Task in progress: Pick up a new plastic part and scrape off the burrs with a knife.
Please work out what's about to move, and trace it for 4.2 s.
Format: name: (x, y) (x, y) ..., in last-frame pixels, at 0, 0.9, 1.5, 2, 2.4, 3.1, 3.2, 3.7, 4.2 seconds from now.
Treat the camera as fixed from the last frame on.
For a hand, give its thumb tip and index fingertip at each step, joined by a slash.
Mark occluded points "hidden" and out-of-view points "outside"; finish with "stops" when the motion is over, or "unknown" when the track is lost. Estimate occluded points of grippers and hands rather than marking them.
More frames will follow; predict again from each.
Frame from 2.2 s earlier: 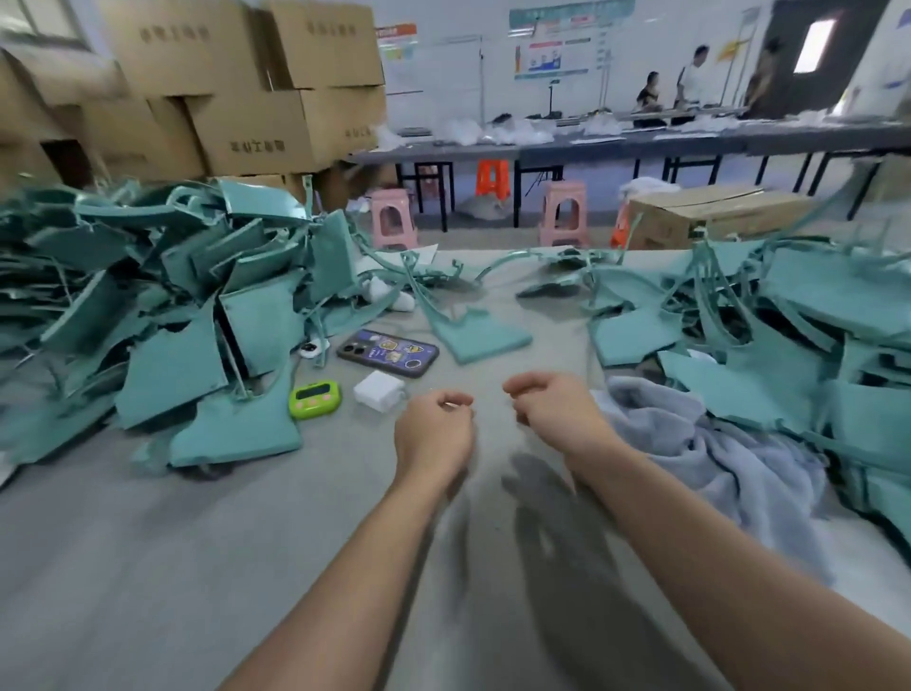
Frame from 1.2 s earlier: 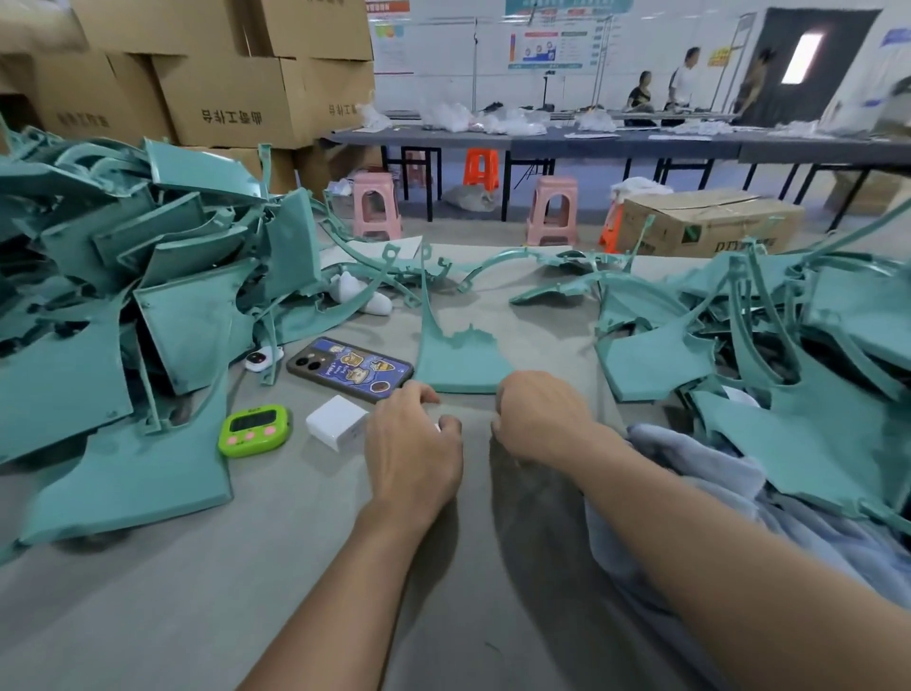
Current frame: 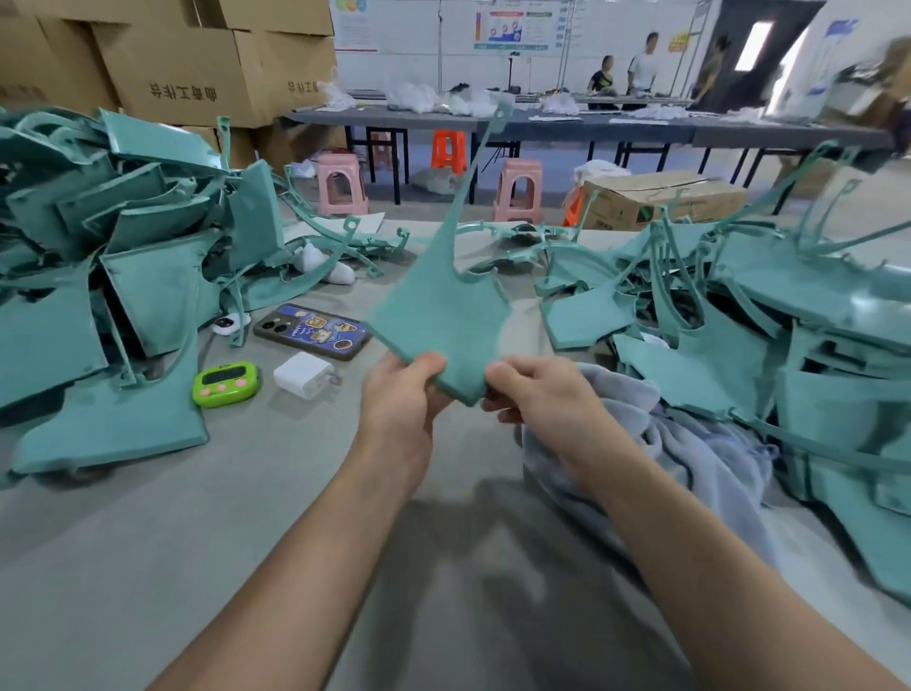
teal plastic part with curved arm: (444, 313) (426, 375) (420, 378) (446, 380) (448, 378) (448, 374) (442, 372) (434, 371) (426, 371)
yellow-handled knife: hidden (570, 410) (569, 426) (531, 383) (548, 376) (559, 363) (576, 367) (602, 375) (622, 372)
left hand: (442, 359)/(446, 332) (415, 395)/(409, 353) (396, 403)/(423, 365) (393, 418)/(428, 360) (400, 410)/(433, 360) (398, 404)/(436, 354) (397, 401)/(432, 354) (402, 397)/(429, 355) (414, 392)/(433, 366)
right hand: (488, 371)/(479, 389) (579, 412)/(588, 417) (598, 435)/(592, 429) (527, 419)/(520, 415) (555, 392)/(555, 422) (559, 383)/(561, 420) (575, 385)/(575, 420) (593, 390)/(589, 425) (610, 392)/(595, 413)

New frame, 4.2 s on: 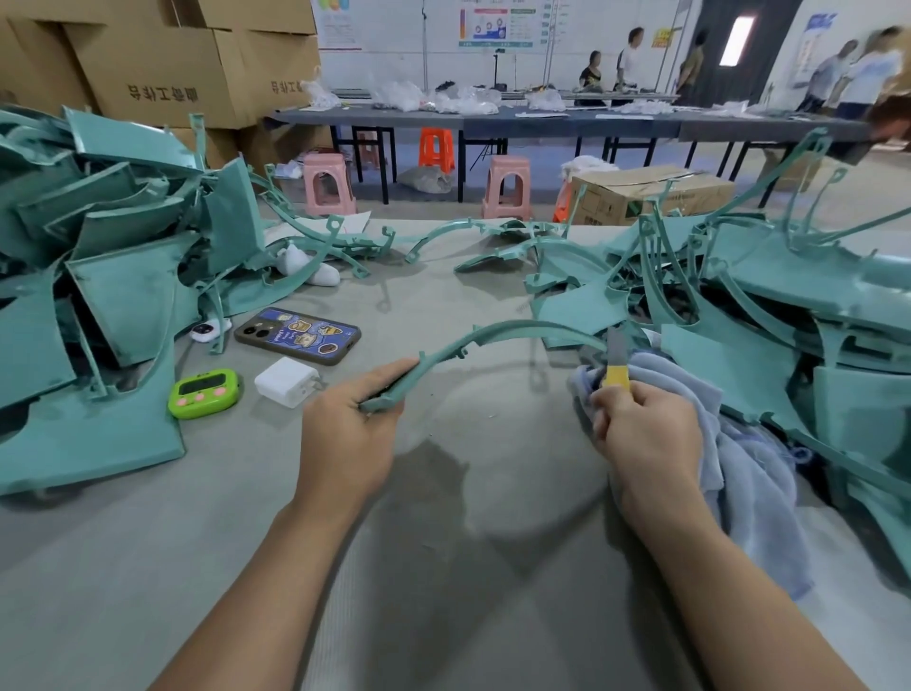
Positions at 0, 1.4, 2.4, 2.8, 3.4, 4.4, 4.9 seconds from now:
teal plastic part with curved arm: (413, 375) (434, 420) (432, 422) (421, 416) (421, 416) (418, 408) (412, 384)
yellow-handled knife: (616, 370) (555, 367) (523, 390) (506, 412) (511, 413) (525, 395) (461, 428)
left hand: (401, 397)/(419, 369) (413, 426)/(426, 406) (414, 424)/(420, 408) (400, 419)/(412, 404) (402, 421)/(413, 406) (397, 412)/(411, 399) (374, 372)/(397, 374)
right hand: (604, 391)/(590, 413) (570, 387)/(574, 417) (536, 409)/(539, 436) (526, 427)/(535, 446) (533, 427)/(533, 443) (539, 416)/(531, 428) (476, 453)/(472, 463)

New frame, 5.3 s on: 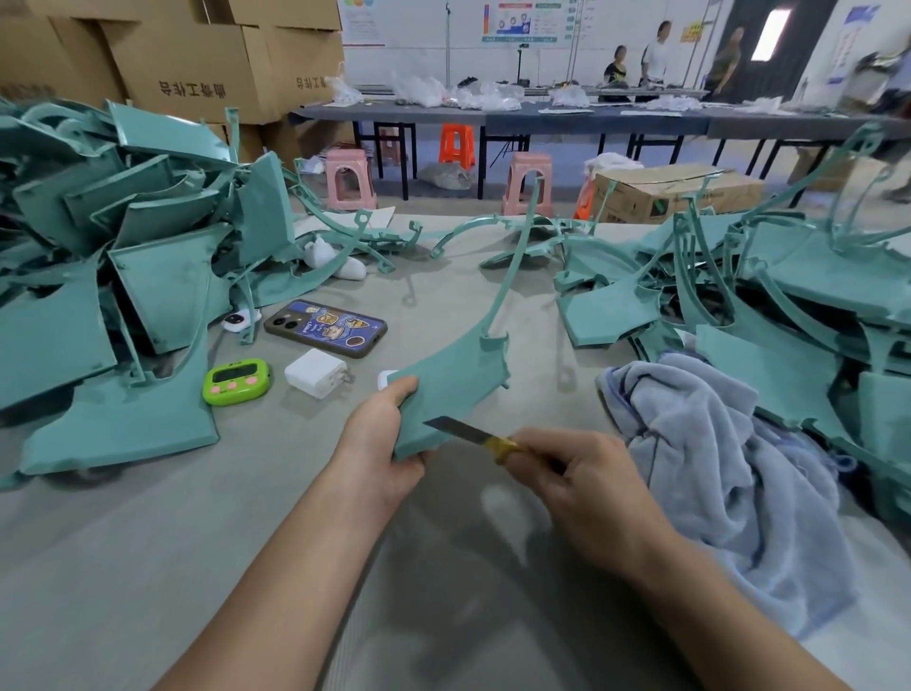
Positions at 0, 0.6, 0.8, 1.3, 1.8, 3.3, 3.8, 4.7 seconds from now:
teal plastic part with curved arm: (448, 382) (461, 354) (506, 388) (455, 395) (450, 389) (448, 382) (499, 405) (485, 370)
yellow-handled knife: (487, 440) (537, 384) (560, 372) (574, 379) (564, 389) (592, 367) (586, 382) (582, 367)
left hand: (420, 381)/(429, 387) (450, 378)/(458, 364) (472, 401)/(476, 372) (415, 375)/(434, 379) (410, 369)/(430, 370) (410, 381)/(422, 370) (446, 370)/(485, 377) (451, 399)/(474, 350)
right hand: (505, 452)/(517, 469) (525, 419)/(510, 428) (548, 398)/(536, 412) (579, 399)/(565, 406) (565, 410)/(553, 403) (598, 395)/(578, 407) (558, 418)/(548, 416) (584, 386)/(584, 419)

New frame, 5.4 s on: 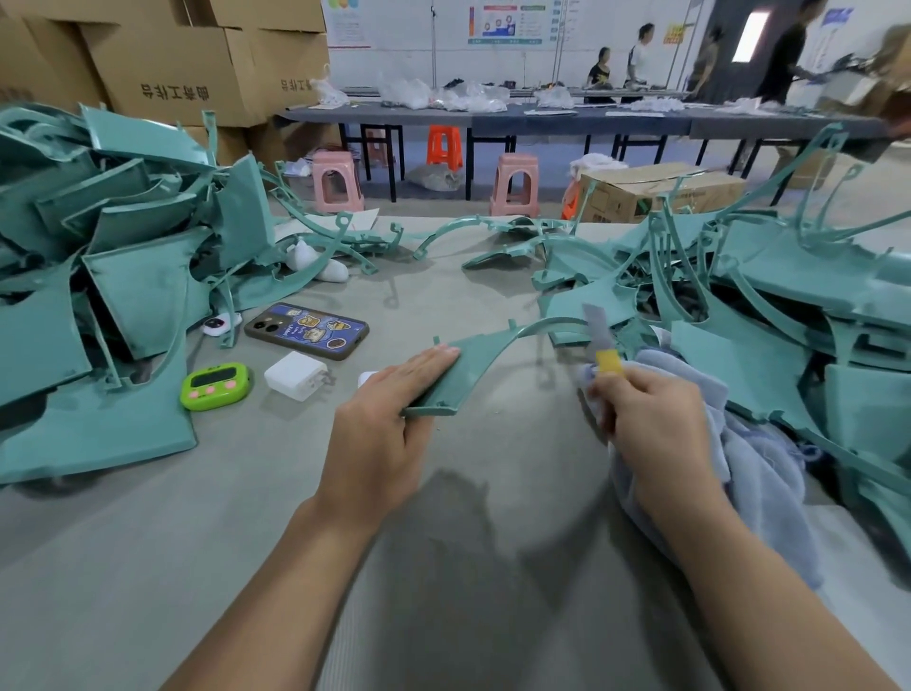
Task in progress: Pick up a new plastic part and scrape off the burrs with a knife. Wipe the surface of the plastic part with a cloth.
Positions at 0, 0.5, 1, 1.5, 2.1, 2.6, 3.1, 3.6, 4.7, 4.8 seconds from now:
teal plastic part with curved arm: (463, 370) (435, 359) (466, 407) (417, 371) (431, 402) (430, 392) (473, 356) (516, 340) (424, 365) (422, 331)
yellow-handled knife: (605, 353) (584, 350) (533, 377) (553, 453) hidden hidden hidden hidden hidden hidden
blue-grey cloth: (740, 463) (740, 463) (740, 463) (740, 463) (627, 433) (595, 435) (551, 416) (584, 440) (596, 456) (591, 455)
left hand: (423, 398)/(452, 346) (413, 396)/(411, 395) (447, 426)/(466, 400) (405, 375)/(410, 371) (427, 379)/(437, 371) (422, 412)/(430, 387) (437, 397)/(473, 328) (486, 412)/(408, 334) (415, 349)/(475, 340) (387, 340)/(455, 340)
right hand: (594, 378)/(587, 399) (584, 374)/(583, 409) (534, 385)/(551, 432) (548, 414)/(577, 459) (477, 386)/(474, 351) (486, 355)/(485, 358) (538, 300)/(538, 322) (570, 354)/(574, 351) (497, 394)/(462, 352) (455, 414)/(411, 367)

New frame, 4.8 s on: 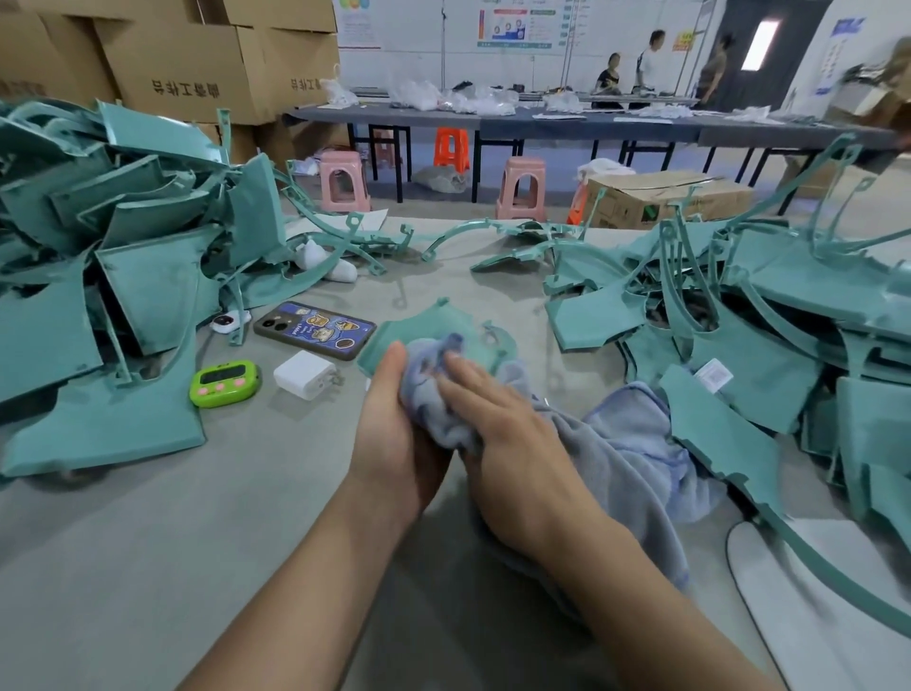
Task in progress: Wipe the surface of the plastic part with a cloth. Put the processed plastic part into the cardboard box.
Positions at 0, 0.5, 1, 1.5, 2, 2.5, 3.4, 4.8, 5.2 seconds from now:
teal plastic part with curved arm: (434, 335) (428, 378) (399, 381) (406, 389) (396, 400) (416, 409) (722, 465) hidden hidden
blue-grey cloth: (605, 463) (602, 503) (645, 470) stops
left hand: (400, 342)/(466, 344) (369, 345)/(406, 339) (344, 329)/(378, 327) (355, 340)/(338, 320) (318, 352)/(342, 373) (334, 330)/(405, 340) (688, 393)/(699, 385) unknown
right hand: (466, 418)/(423, 370) (594, 397)/(593, 321) (547, 392)/(522, 364) (509, 418)/(490, 411) (475, 450)/(483, 436) (547, 415)/(547, 411) (767, 430)/(790, 387) unknown

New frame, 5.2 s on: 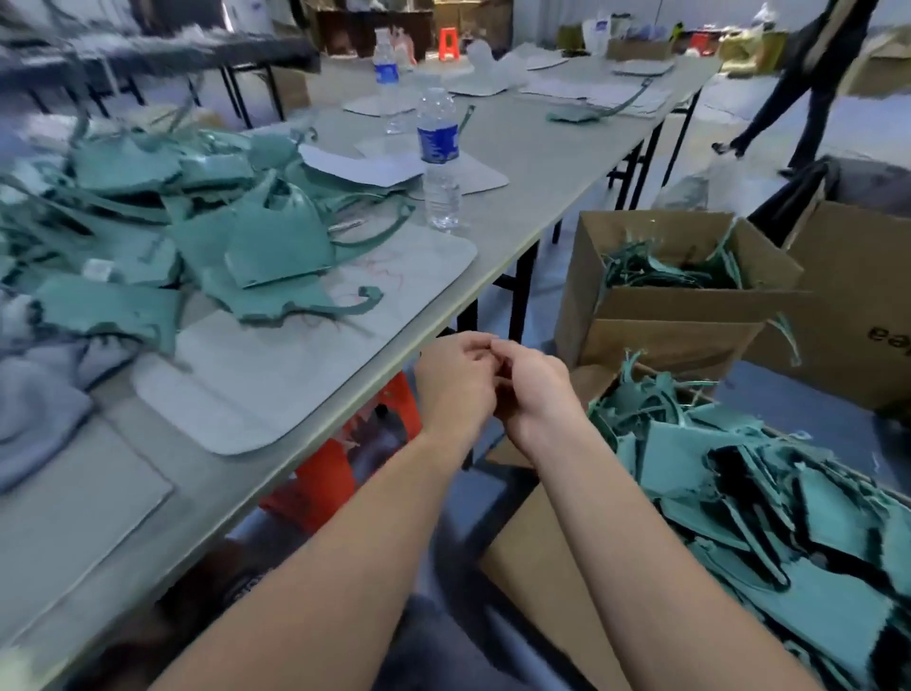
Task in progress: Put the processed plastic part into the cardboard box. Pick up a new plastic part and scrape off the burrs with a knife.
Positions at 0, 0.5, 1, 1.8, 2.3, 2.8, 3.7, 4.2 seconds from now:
yellow-handled knife: hidden hidden hidden hidden hidden hidden (28, 359) outside
blue-grey cloth: (43, 392) (43, 392) (43, 392) (43, 392) (43, 392) outside outside outside
teal plastic part with curved arm: (111, 309) (111, 309) (78, 383) outside outside outside outside outside
left hand: (488, 365)/(514, 353) (105, 293)/(135, 302) outside outside outside outside outside outside
right hand: (485, 350)/(474, 351) (96, 258)/(80, 281) (62, 417)/(17, 353) outside outside outside (15, 332)/(36, 335) outside

